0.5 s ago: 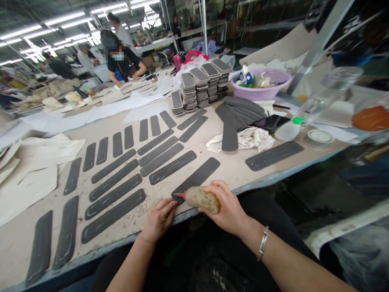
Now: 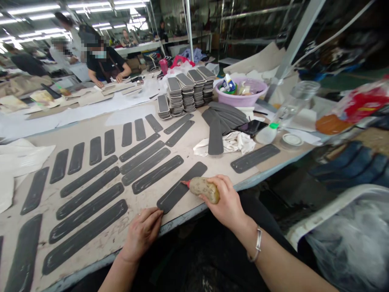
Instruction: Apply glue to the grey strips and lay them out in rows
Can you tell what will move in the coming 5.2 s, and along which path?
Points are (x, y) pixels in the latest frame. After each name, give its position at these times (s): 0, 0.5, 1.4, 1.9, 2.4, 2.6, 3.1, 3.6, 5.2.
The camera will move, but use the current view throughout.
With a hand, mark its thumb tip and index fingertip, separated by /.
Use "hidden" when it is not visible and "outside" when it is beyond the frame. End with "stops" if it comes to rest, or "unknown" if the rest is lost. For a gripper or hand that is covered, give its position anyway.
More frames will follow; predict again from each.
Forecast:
glue squeeze bottle with red nozzle: (202, 188) (216, 175) (212, 194) (210, 189) (203, 196) (193, 209) (219, 175) (224, 171) hidden
right hand: (204, 195)/(207, 181) (215, 181)/(223, 170) (213, 198)/(218, 184) (210, 195)/(217, 181) (203, 203)/(207, 188) (197, 216)/(197, 197) (217, 180)/(224, 169) (223, 175)/(231, 164) unknown

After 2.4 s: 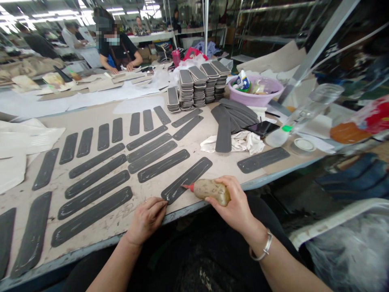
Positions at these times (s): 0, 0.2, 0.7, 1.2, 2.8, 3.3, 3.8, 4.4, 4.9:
glue squeeze bottle with red nozzle: (209, 191) (199, 202) (227, 172) (232, 168) hidden hidden (255, 167) (259, 164) (237, 176)
long grey strip: (187, 180) (187, 179) (185, 181) (184, 182) outside hidden hidden hidden hidden
long grey strip: (224, 131) (224, 131) (224, 131) (224, 131) (224, 131) (224, 131) (224, 131) (224, 130) (188, 181)
right hand: (209, 198)/(215, 183) (202, 209)/(204, 191) (225, 177)/(233, 166) (231, 172)/(241, 162) unknown

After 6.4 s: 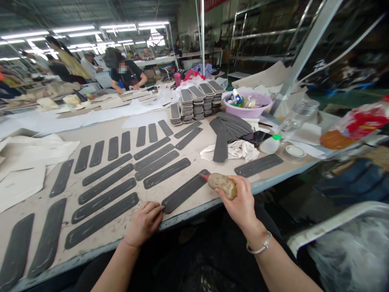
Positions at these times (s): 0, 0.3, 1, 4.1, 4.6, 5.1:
glue squeeze bottle with red nozzle: (221, 184) (194, 202) (224, 186) hidden hidden (247, 172)
right hand: (220, 188)/(228, 178) (195, 208)/(199, 192) (224, 189)/(230, 178) unknown

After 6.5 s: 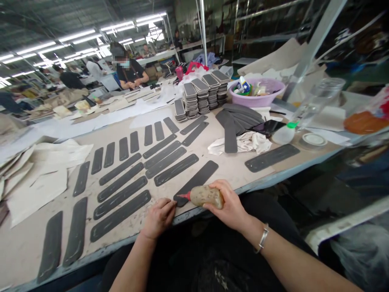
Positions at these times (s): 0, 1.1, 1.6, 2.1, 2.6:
glue squeeze bottle with red nozzle: (204, 196) (217, 183) (210, 196) (217, 187) (232, 171)
right hand: (206, 204)/(209, 188) (218, 188)/(225, 175) (212, 201)/(215, 186) (218, 192)/(223, 178) (232, 175)/(239, 164)

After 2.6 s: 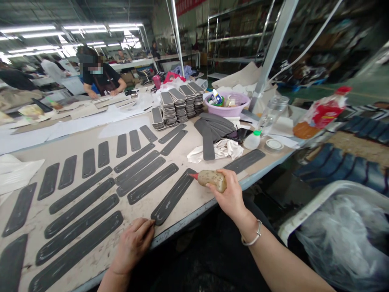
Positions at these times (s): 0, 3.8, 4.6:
glue squeeze bottle with red nozzle: (210, 179) (231, 169) (229, 174)
long grey strip: (208, 143) (208, 143) (199, 174)
left hand: (153, 227)/(155, 223) (152, 209)/(151, 201) (181, 194)/(183, 191)
right hand: (210, 183)/(217, 172) (240, 171)/(242, 167) (237, 173)/(239, 167)

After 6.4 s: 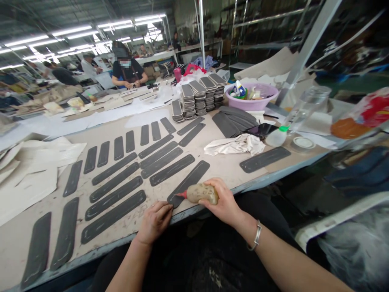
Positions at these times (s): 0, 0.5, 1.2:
glue squeeze bottle with red nozzle: (201, 194) (212, 188) (216, 175)
right hand: (201, 200)/(205, 185) (213, 193)/(217, 179) (216, 181)/(220, 170)

